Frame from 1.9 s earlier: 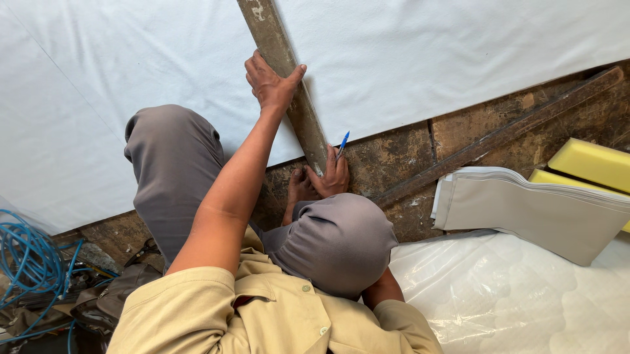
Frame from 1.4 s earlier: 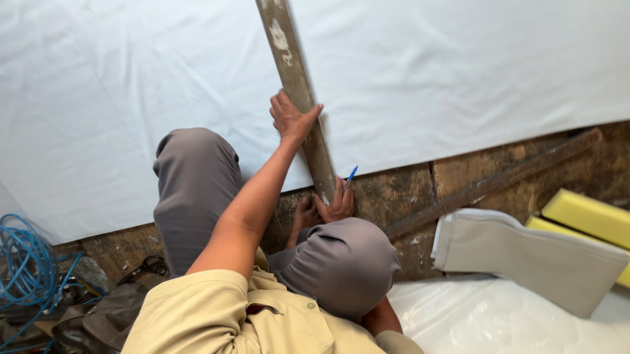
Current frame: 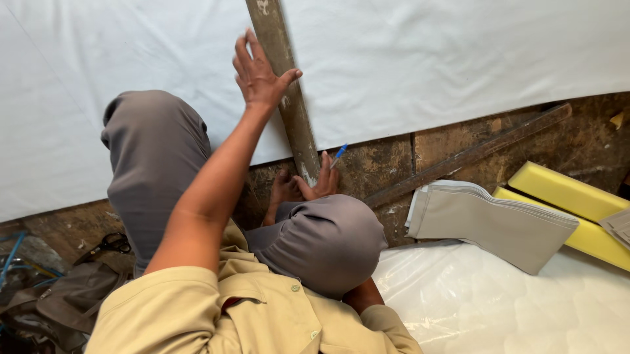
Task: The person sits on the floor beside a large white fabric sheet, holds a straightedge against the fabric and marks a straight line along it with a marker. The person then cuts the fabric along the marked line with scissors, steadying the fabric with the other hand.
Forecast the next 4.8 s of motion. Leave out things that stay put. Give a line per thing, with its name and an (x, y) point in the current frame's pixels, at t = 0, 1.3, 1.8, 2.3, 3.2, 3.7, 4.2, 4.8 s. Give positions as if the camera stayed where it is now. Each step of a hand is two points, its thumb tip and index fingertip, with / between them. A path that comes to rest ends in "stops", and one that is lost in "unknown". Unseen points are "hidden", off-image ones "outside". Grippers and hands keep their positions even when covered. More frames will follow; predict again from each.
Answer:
long worn metal straightedge: (277, 49) (286, 65) (279, 40) (288, 50) (269, 11) outside outside outside
blue ballpoint pen: (337, 158) (341, 166) (319, 40) (309, 18) (334, 93) hidden hidden outside
left hand: (304, 73)/(245, 26) (297, 93)/(274, 20) (299, 93)/(275, 20) (300, 95)/(277, 23) (268, 38)/outside (282, 46)/outside (285, 51)/outside (283, 52)/outside
right hand: (298, 176)/(324, 150) (316, 173)/(322, 162) (314, 47)/(313, 26) (294, 11)/(295, 21) (335, 94)/(332, 84) unknown

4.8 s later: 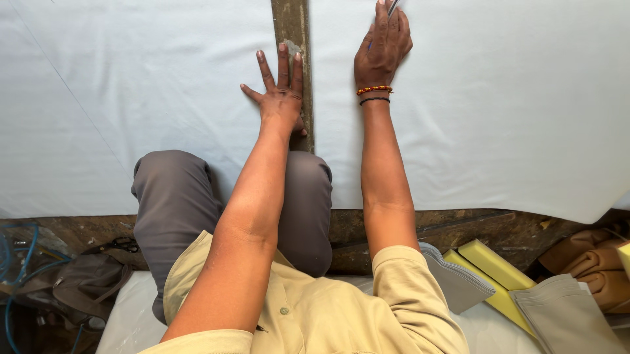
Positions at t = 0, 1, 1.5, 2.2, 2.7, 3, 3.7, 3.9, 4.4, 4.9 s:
long worn metal straightedge: (290, 20) (297, 10) (298, 10) outside outside outside outside outside outside outside
blue ballpoint pen: (390, 12) outside (350, 59) outside outside outside outside outside outside outside
left hand: (306, 133)/(299, 53) (305, 134)/(303, 59) (305, 133)/(304, 62) (266, 3)/outside outside outside outside outside outside outside
right hand: (377, 14)/outside outside (337, 75)/(338, 50) outside outside outside outside outside outside outside

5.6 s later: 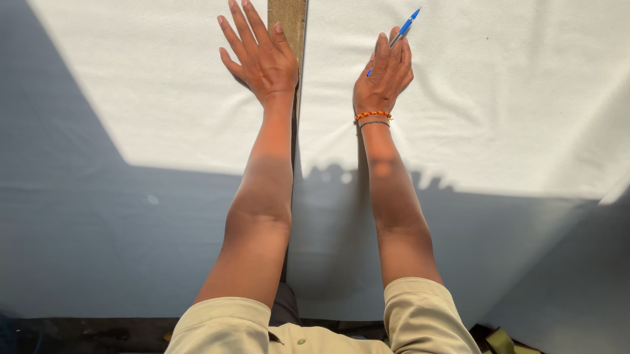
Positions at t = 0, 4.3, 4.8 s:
long worn metal straightedge: (296, 123) hidden (276, 182)
blue ballpoint pen: (394, 41) (321, 199) (327, 190)
right hand: (377, 44)/(387, 13) (312, 210)/(315, 198) (316, 201)/(319, 188)

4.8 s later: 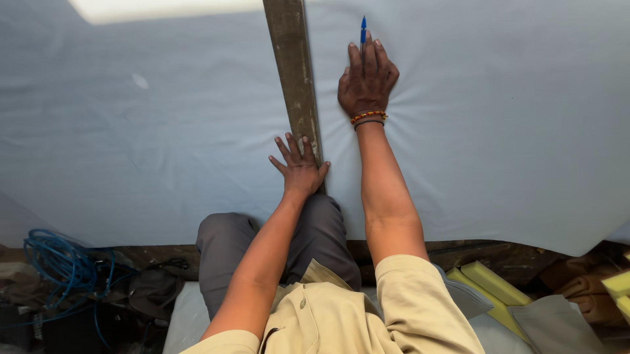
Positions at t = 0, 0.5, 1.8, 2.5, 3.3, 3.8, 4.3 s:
long worn metal straightedge: (290, 44) (303, 77) (509, 106) (542, 94) (443, 202) stops
blue ballpoint pen: (363, 39) (355, 113) (432, 227) (467, 233) (244, 324) outside (159, 319)
left hand: (332, 160)/(304, 129) (334, 149)/(307, 107) (315, 222)/(303, 189) (316, 228)/(304, 193) (251, 298)/(257, 280) outside unknown
right hand: (350, 65)/(350, 35) (336, 102)/(344, 88) (400, 212)/(425, 210) (442, 214)/(470, 219) (264, 323)/(263, 321) (234, 309)/(235, 298) (261, 295)/(259, 278)

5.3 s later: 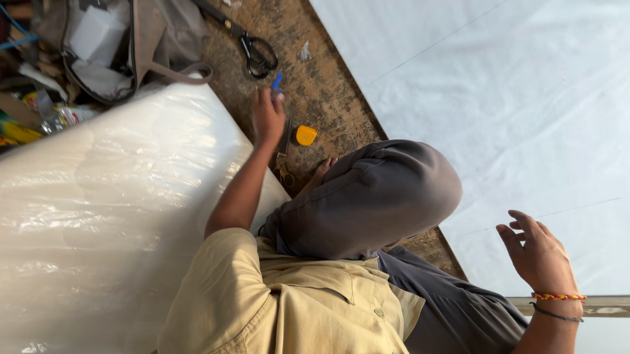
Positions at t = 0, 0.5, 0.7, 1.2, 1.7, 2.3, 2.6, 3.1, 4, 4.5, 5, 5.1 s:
brass-handled tailor's scissors: (283, 155) (283, 155) (287, 148) (267, 86) (586, 234) (424, 263) (410, 262) (426, 262) (433, 248) (431, 246) (440, 245) (447, 244)
left hand: (282, 94)/(275, 93) (283, 117)/(268, 111) (295, 139)/(282, 135) (252, 57)/(250, 60) outside/(610, 168) (441, 247)/(446, 230) (427, 211)/(431, 211) (426, 215)/(424, 213) stops
right hand: (501, 228)/(512, 214) (507, 226)/(517, 213) (511, 225)/(521, 211) (525, 230)/(536, 214) (616, 268)/(615, 255) (387, 263)/(388, 263) (375, 259)/(377, 257) (401, 214)/(398, 215) (412, 244)/(396, 240) (408, 241)/(394, 244) (417, 242)/(401, 242) (422, 241)/(405, 241)

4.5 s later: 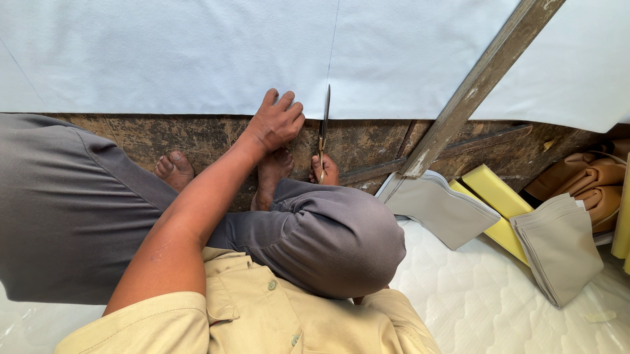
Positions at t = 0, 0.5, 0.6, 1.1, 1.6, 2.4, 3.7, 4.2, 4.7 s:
brass-handled tailor's scissors: (324, 136) (324, 127) (325, 121) (327, 106) (328, 95) (332, 64) outside outside outside
left hand: (296, 118)/(292, 118) (295, 117)/(292, 117) (295, 118)/(292, 117) (294, 117)/(291, 117) (295, 115)/(293, 115) (297, 114)/(295, 113) (296, 113)/(296, 112) (303, 28)/outside (299, 41)/outside
right hand: (313, 149)/(312, 163) (315, 144)/(312, 156) (316, 139)/(312, 151) (317, 127)/(312, 140) (317, 115)/(313, 128) (319, 84)/(316, 106) (336, 10)/(327, 46) outside/(330, 18) outside/(332, 0)

